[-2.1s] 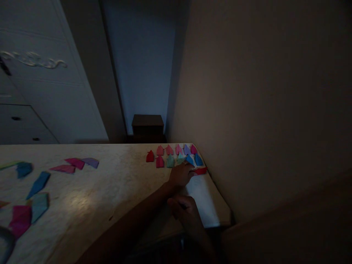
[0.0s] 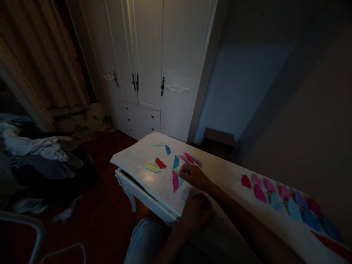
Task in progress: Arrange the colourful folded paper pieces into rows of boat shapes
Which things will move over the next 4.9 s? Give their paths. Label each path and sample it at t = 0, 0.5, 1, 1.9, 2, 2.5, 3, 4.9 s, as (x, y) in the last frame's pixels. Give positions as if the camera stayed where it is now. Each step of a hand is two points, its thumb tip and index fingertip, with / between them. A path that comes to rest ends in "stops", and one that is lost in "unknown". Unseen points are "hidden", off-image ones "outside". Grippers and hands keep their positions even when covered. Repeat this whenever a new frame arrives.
red paper boat: (161, 164) (158, 161) (164, 160) (261, 211) (269, 215) (272, 218) (281, 216) (293, 223)
left hand: (206, 211)/(209, 211) (212, 213)/(216, 205) (210, 210)/(213, 204) (209, 203)/(211, 203) (209, 203)/(211, 203) (211, 204)/(212, 203) (211, 204)/(209, 201) (212, 210)/(214, 212)
right hand: (181, 173)/(180, 176) (161, 165)/(161, 165) (168, 162)/(167, 160) (274, 218)/(264, 211) (284, 224)/(273, 217) (276, 224)/(275, 217) (277, 222)/(278, 212) (283, 230)/(277, 218)

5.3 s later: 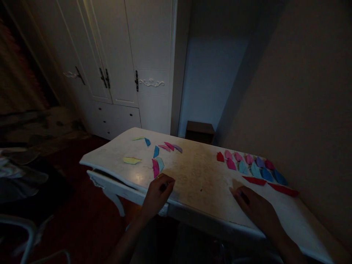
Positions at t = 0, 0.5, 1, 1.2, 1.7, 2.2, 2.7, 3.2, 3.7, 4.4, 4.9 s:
magenta paper boat: (156, 168) (154, 164) (148, 162) (160, 158) (215, 165) (233, 174) (233, 171) (229, 170) stops
left hand: (172, 181)/(175, 184) (156, 168)/(154, 164) (147, 166)/(144, 155) (161, 164)/(159, 158) (214, 164)/(216, 164) (230, 171)/(232, 171) (230, 169)/(232, 169) (219, 169)/(221, 165) (185, 177)/(186, 177) (177, 178)/(178, 178) (176, 176)/(177, 177)
right hand: (233, 192)/(238, 198) (226, 191)/(232, 199) (227, 191)/(231, 198) (227, 190)/(232, 199) (229, 190)/(231, 196) (231, 191)/(230, 195) (229, 190)/(229, 194) (230, 189)/(231, 195) (229, 189)/(231, 197) (179, 150)/(178, 148) (169, 147)/(166, 143)

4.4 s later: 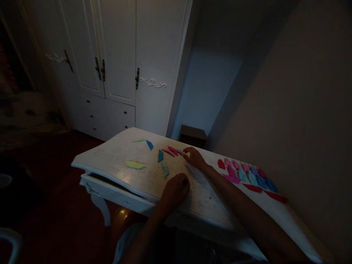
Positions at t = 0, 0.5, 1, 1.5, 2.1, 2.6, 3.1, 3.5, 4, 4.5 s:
deep pink paper boat: (173, 151) (170, 149) (180, 147) (238, 175) (283, 207) (275, 205) (279, 205) stops
left hand: (187, 185)/(188, 185) (187, 183)/(188, 184) (186, 182)/(187, 184) (189, 182)/(187, 184) (221, 192)/(219, 195) (222, 192)/(218, 194) (224, 192)/(219, 194) (220, 188)/(218, 190) (180, 169)/(180, 170) (175, 154)/(167, 153)
right hand: (184, 155)/(183, 153) (172, 151)/(169, 147) (180, 150)/(180, 142) (242, 179)/(239, 173) (285, 207)/(282, 210) (276, 211)/(273, 206) unknown

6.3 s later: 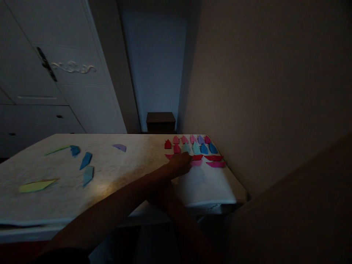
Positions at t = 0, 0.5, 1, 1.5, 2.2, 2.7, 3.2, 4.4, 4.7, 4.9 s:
blue paper boat: (86, 160) (86, 160) (86, 160) (86, 160) (85, 161) (126, 158) (168, 168) (172, 165) stops
left hand: (189, 165)/(189, 164) (189, 160)/(191, 158) (131, 176)/(135, 177) (84, 193)/(91, 193) (85, 197)/(88, 197) (82, 194)/(87, 196) (85, 193)/(89, 196) (88, 191)/(92, 192) (87, 177)/(80, 175) (90, 177)/(87, 176)
right hand: (145, 186)/(143, 182) (146, 185)/(144, 183) (144, 185)/(148, 187) (126, 178)/(133, 182) (88, 162)/(89, 160) (130, 163)/(127, 155) (178, 171)/(167, 161) (158, 177)/(162, 183) (153, 181)/(161, 189) (153, 182)/(160, 189)

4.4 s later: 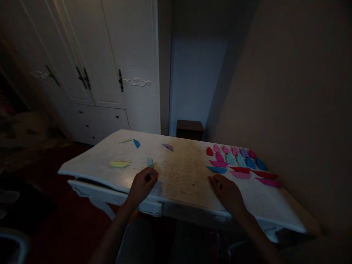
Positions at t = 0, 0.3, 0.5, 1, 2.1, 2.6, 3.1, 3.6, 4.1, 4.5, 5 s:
pale blue paper boat: (150, 162) (147, 161) (150, 158) (201, 162) (272, 188) stops
blue paper boat: (136, 143) (136, 143) (136, 143) (136, 143) (136, 143) (136, 143) (136, 143) (135, 143) (140, 146) (153, 149) (224, 179)
left hand: (156, 174)/(157, 176) (152, 164)/(145, 161) (152, 164)/(148, 163) (199, 166)/(201, 163) (271, 188)/(268, 183) (218, 170)/(221, 170) (150, 172)/(153, 173) (147, 173)/(149, 172) (147, 173)/(149, 172) (147, 172)/(149, 171) (151, 170)/(151, 170)
right hand: (209, 177)/(210, 184) (203, 180)/(208, 189) stops

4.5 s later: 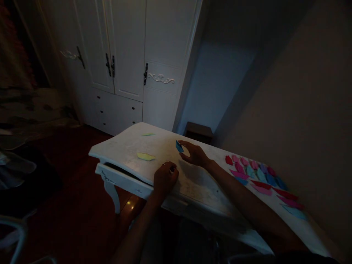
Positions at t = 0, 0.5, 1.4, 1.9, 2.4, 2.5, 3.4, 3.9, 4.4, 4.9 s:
blue paper boat: (179, 147) (255, 191) (268, 204) (267, 201) (266, 195) (268, 194) (269, 195) (271, 198) stops
left hand: (174, 169)/(176, 168) (179, 168)/(177, 167) (215, 178)/(210, 179) (215, 179)/(211, 180) (217, 180)/(212, 181) (217, 180)/(212, 181) (218, 180)/(213, 181) (216, 179)/(212, 180) (189, 168)/(188, 169) (148, 159)/(148, 157)
right hand: (181, 154)/(178, 143) (258, 198)/(251, 185) (270, 206)/(267, 198) (265, 207)/(261, 199) (260, 201)/(263, 192) (261, 201)/(265, 191) (262, 202)/(265, 195) (225, 183)/(229, 193) (224, 185)/(231, 198) (223, 187)/(228, 198)

